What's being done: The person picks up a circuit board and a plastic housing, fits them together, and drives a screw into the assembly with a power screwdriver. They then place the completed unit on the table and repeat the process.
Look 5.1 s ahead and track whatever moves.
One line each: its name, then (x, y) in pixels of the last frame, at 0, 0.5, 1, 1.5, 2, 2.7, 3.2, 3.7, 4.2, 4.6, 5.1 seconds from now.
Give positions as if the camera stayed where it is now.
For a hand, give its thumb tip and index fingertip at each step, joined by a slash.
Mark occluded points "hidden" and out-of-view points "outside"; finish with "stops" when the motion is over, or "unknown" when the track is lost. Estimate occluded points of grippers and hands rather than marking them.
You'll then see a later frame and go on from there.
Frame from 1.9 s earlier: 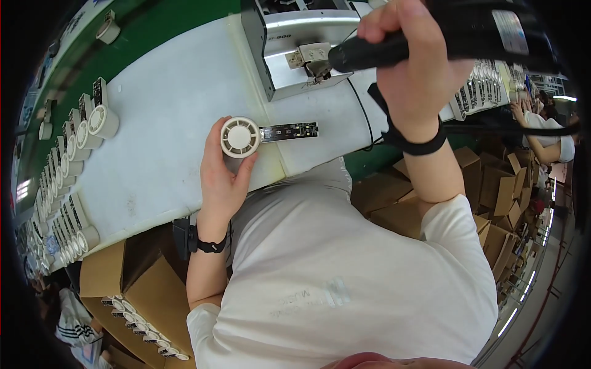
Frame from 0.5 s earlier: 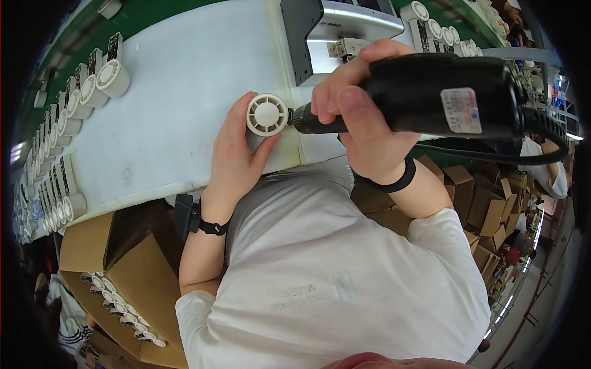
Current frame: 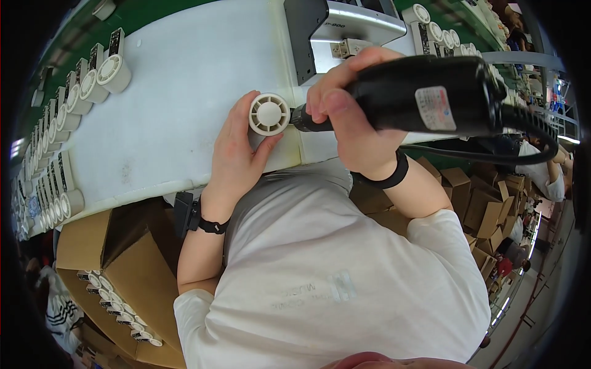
black power screwdriver: (406, 97) (373, 117) (453, 124) (458, 147) (438, 137) (451, 143) (453, 128) (407, 154) (301, 142) (296, 131) (298, 137)
white handheld fan housing with circuit board: (277, 114) (266, 153) (154, 101) outside (81, 29) stops
left hand: (277, 135)/(256, 93) (283, 135)/(263, 99) (179, 113)/(155, 98) outside (398, 21)/(395, 13) (417, 30)/(413, 20) (360, 196)/(368, 180) (208, 219)/(203, 206) (227, 222)/(225, 210) (160, 299)/(141, 306) (138, 337)/(90, 339)
right hand: (319, 100)/(344, 61) (320, 115)/(340, 90) (458, 114)/(457, 90) (457, 138)/(459, 127) (445, 126)/(444, 116) (462, 129)/(458, 121) (464, 112)/(456, 97) (419, 135)/(396, 97) (293, 127)/(283, 108) (284, 121)/(274, 107) (285, 130)/(272, 114)

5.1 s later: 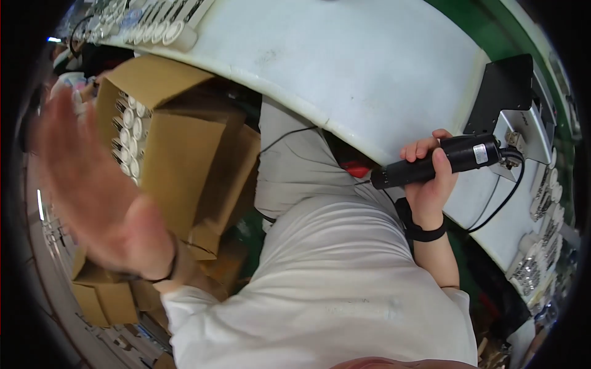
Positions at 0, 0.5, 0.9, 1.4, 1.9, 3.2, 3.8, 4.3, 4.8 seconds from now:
black power screwdriver: (439, 161) (433, 148) (432, 148) (423, 131) (429, 143) (484, 282) (555, 258) (569, 190) (554, 207)
white handheld fan housing with circuit board: (546, 166) (546, 166) (546, 166) (546, 166) (546, 166) (535, 179) (435, 144) (447, 147) (451, 149)
right hand: (438, 147)/(433, 127) (430, 149)/(429, 139) (432, 132)/(431, 123) (426, 107)/(423, 107) (428, 121)/(427, 115) (491, 276)/(496, 268) (555, 227)/(567, 217) (567, 167)/(574, 160) (543, 175)/(556, 165)

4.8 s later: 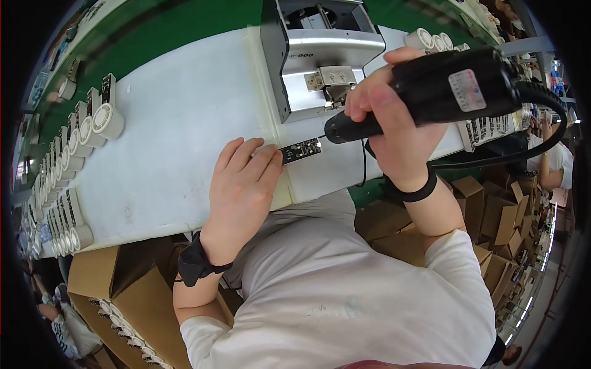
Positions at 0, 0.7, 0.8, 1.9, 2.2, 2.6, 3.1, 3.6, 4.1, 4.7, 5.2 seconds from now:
black power screwdriver: (425, 94) (413, 92) (414, 92) (458, 180) (447, 119) (421, 97) (399, 93) (447, 78) (427, 44) (422, 118) (410, 120)
white handheld fan housing with circuit board: (283, 155) hidden hidden (254, 166) (272, 160) (282, 156) (282, 156) (282, 154) (261, 163) stops
right hand: (372, 86)/(384, 52) (365, 86)/(376, 56) (365, 85)/(376, 56) (452, 180)/(458, 105) (399, 107)/(416, 66) (377, 88)/(387, 55) (345, 93)/(358, 69) (396, 61)/(403, 34) (390, 35)/(395, 7) (380, 111)/(390, 71) (351, 123)/(370, 96)

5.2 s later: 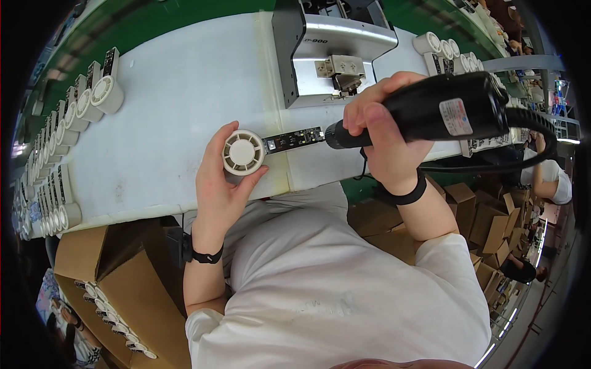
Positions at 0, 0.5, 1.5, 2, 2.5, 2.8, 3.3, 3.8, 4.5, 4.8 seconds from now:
black power screwdriver: (420, 113) (466, 71) (377, 75) (361, 81) (468, 56) (442, 44) (419, 136) (369, 123) (350, 105) (438, 123)
white handheld fan housing with circuit board: (261, 148) (264, 151) (260, 153) (259, 153) (263, 151) (264, 152) (259, 150) (256, 151) (273, 141) (121, 188)
left hand: (259, 168)/(233, 124) (258, 170)/(235, 128) (262, 172)/(238, 124) (261, 172)/(237, 127) (260, 170)/(236, 126) (260, 170)/(237, 126) (261, 168)/(238, 123) (262, 168)/(239, 124) (268, 162)/(242, 122) (133, 196)/(110, 196)
right hand: (361, 110)/(383, 85) (432, 43)/(449, 18) (288, 91)/(298, 42) (266, 109)/(273, 68) (450, 26)/(450, 4) (398, 21)/(409, 7) (323, 130)/(348, 61) (266, 140)/(287, 77) (304, 101)/(315, 60) (452, 109)/(444, 93)

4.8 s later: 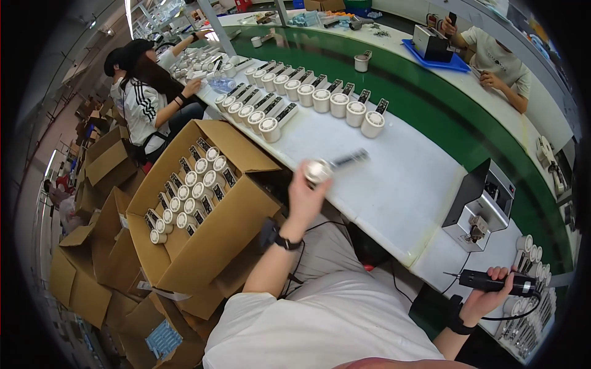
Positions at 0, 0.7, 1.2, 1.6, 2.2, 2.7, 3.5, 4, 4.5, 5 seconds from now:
black power screwdriver: (499, 282) (474, 301) (474, 294) (474, 293) (509, 286) (518, 232) (501, 243) (494, 245) (529, 250) (522, 229)
white handheld fan housing with circuit board: (329, 169) (284, 126) (291, 135) stops
white handheld fan housing with circuit board: (522, 249) (522, 249) (522, 249) (514, 252) (415, 221) (416, 234) (414, 232) (426, 234) (416, 233) (415, 233)
left hand: (332, 181)/(316, 162) (289, 132)/(274, 123) (486, 231)/(509, 216) (512, 244)/(525, 233) (409, 230)/(413, 199) (408, 239)/(411, 209) (409, 238)/(411, 207) (417, 241)/(421, 210) (407, 238)/(411, 209) (408, 238)/(412, 208)
right hand: (510, 275)/(511, 267) (488, 293)/(484, 296) (481, 287)/(482, 281) (480, 286)/(481, 279) (513, 275)/(518, 267) (506, 214)/(517, 208) (490, 231)/(501, 223) (493, 233)/(499, 225) (526, 236)/(537, 225) (512, 218)/(520, 209)

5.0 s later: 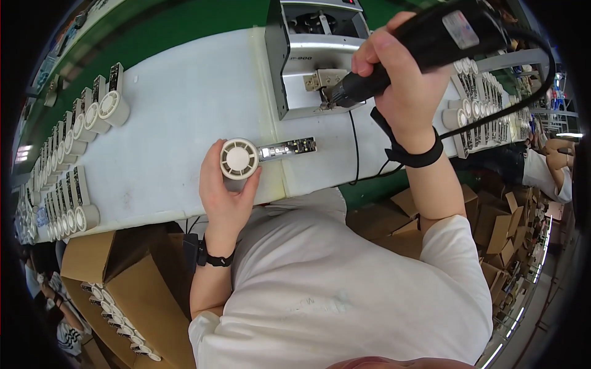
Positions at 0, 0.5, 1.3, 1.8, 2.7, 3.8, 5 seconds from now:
black power screwdriver: (420, 51) (410, 124) (407, 121) (400, 130) (418, 53) (358, 149) (359, 100)
left hand: (255, 168)/(223, 141) (257, 168)/(223, 140) (257, 166)/(222, 138) (257, 165)/(223, 138) (255, 167)/(225, 136) (281, 172)/(272, 162) (263, 172)/(224, 133)
right hand: (387, 43)/(394, 20) (367, 122)/(381, 85) (381, 117)/(389, 79) (363, 124)/(380, 99) (383, 33)/(394, 21) (374, 130)/(359, 63) (293, 102)/(305, 54)

